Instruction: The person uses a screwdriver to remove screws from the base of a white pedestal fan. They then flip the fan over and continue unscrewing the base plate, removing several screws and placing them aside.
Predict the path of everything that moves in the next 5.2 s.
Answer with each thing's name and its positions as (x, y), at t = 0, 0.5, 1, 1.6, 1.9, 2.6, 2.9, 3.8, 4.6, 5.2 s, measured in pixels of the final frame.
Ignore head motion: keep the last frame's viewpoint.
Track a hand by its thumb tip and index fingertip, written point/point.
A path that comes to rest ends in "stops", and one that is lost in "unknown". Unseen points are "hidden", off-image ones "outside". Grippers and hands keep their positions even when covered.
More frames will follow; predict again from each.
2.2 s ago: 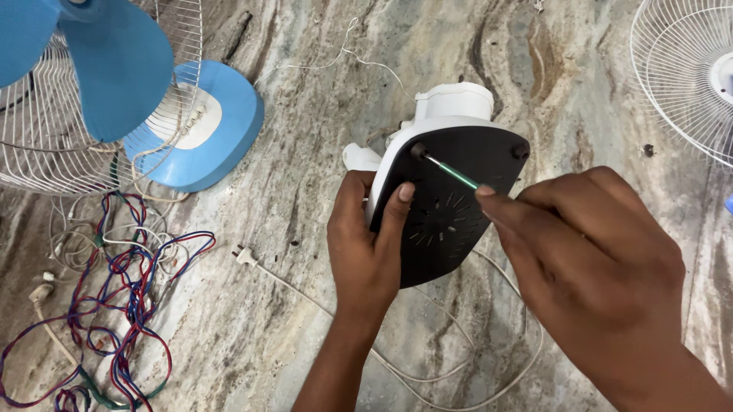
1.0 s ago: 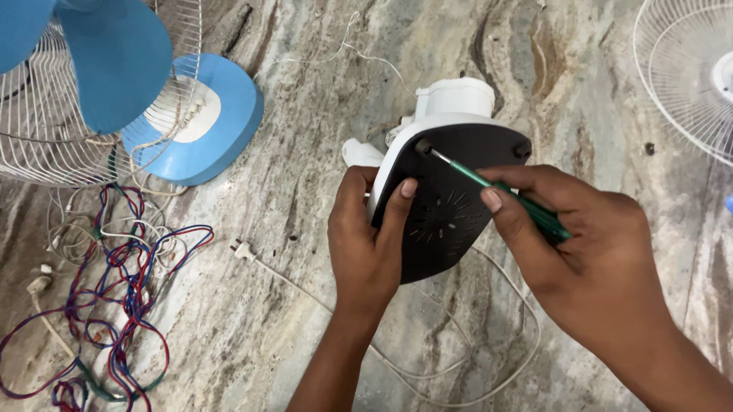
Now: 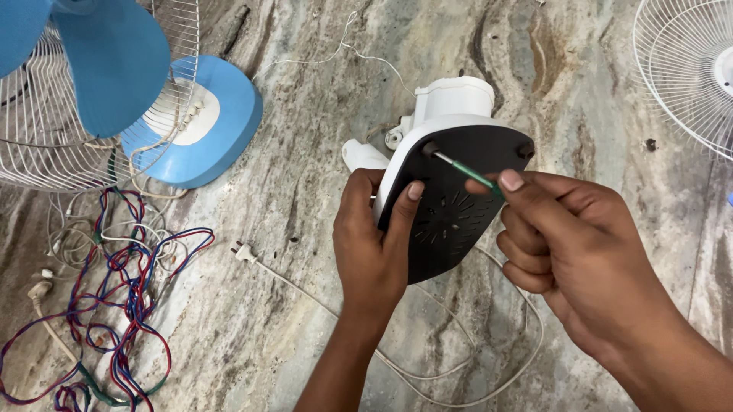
green screwdriver: (494, 187) (494, 188) (487, 182) (496, 183) (495, 191) (509, 188) (500, 191) (495, 185) (506, 195) (504, 182)
right hand: (517, 181)/(475, 195) (516, 184)/(477, 195) (497, 211)/(494, 178) (506, 200)/(504, 174) (515, 205)/(486, 197) (512, 192)/(491, 171) (509, 192)/(487, 172) (498, 209)/(474, 192) (497, 204)/(493, 176) (513, 204)/(486, 190)

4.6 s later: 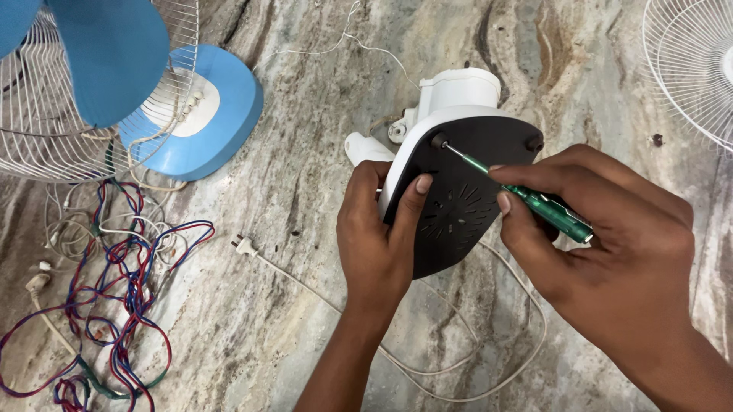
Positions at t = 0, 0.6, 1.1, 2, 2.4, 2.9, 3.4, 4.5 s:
white fan base with black bottom plate: (457, 195) (457, 194) (456, 194) (457, 195) (462, 195) (475, 201) (472, 202) (476, 214)
green screwdriver: (515, 190) (514, 177) (509, 171) (518, 181) (546, 153) (548, 179) (553, 206) outside
small dark rubber foot with screw: (439, 141) (437, 140) (437, 140) (440, 143) (448, 145) (495, 171) (499, 170) outside
left hand: (425, 177)/(405, 184) (424, 176)/(402, 183) (424, 175)/(405, 184) (426, 178)/(405, 182) (433, 179)/(410, 184) (470, 201)/(437, 192) (462, 196)/(430, 191) (451, 202)/(423, 195)
right hand: (507, 199)/(503, 170) (523, 200)/(494, 184) (519, 191)/(507, 161) (526, 201)/(500, 184) (559, 169)/(565, 132) (489, 180)/(507, 171) (504, 180)/(513, 158) outside

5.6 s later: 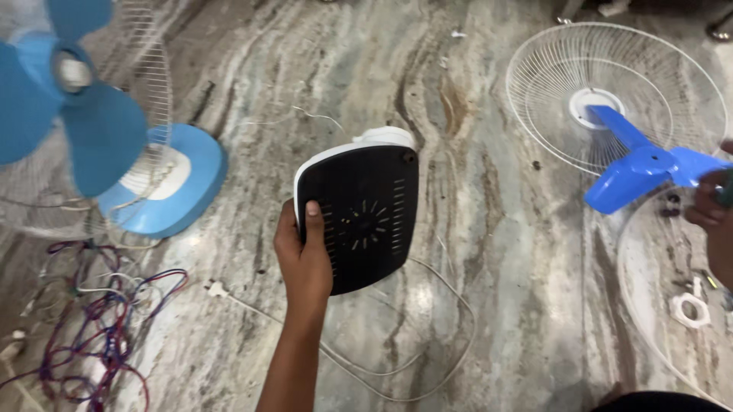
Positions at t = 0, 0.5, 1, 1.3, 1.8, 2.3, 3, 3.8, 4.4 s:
white fan base with black bottom plate: (359, 217) (332, 200) (336, 196) (340, 200) (344, 199) (344, 198) (345, 198) (349, 198) (338, 198)
green screwdriver: (725, 192) (442, 172) (418, 167) (420, 163) (411, 157) (423, 159) stops
left hand: (312, 203)/(320, 197) (265, 196)/(282, 187) (275, 193)/(294, 190) (280, 197)/(296, 195) (289, 197)/(302, 193) (290, 195)/(302, 192) (290, 196)/(303, 192) (297, 197)/(309, 192) (282, 199)/(295, 192)
right hand: (694, 172)/(690, 162) (430, 175)/(424, 153) (410, 170)/(407, 151) (412, 166)/(408, 147) (414, 171)/(406, 147) (423, 166)/(418, 146) (421, 168)/(411, 148) (418, 172)/(406, 156) (416, 162)/(416, 141)

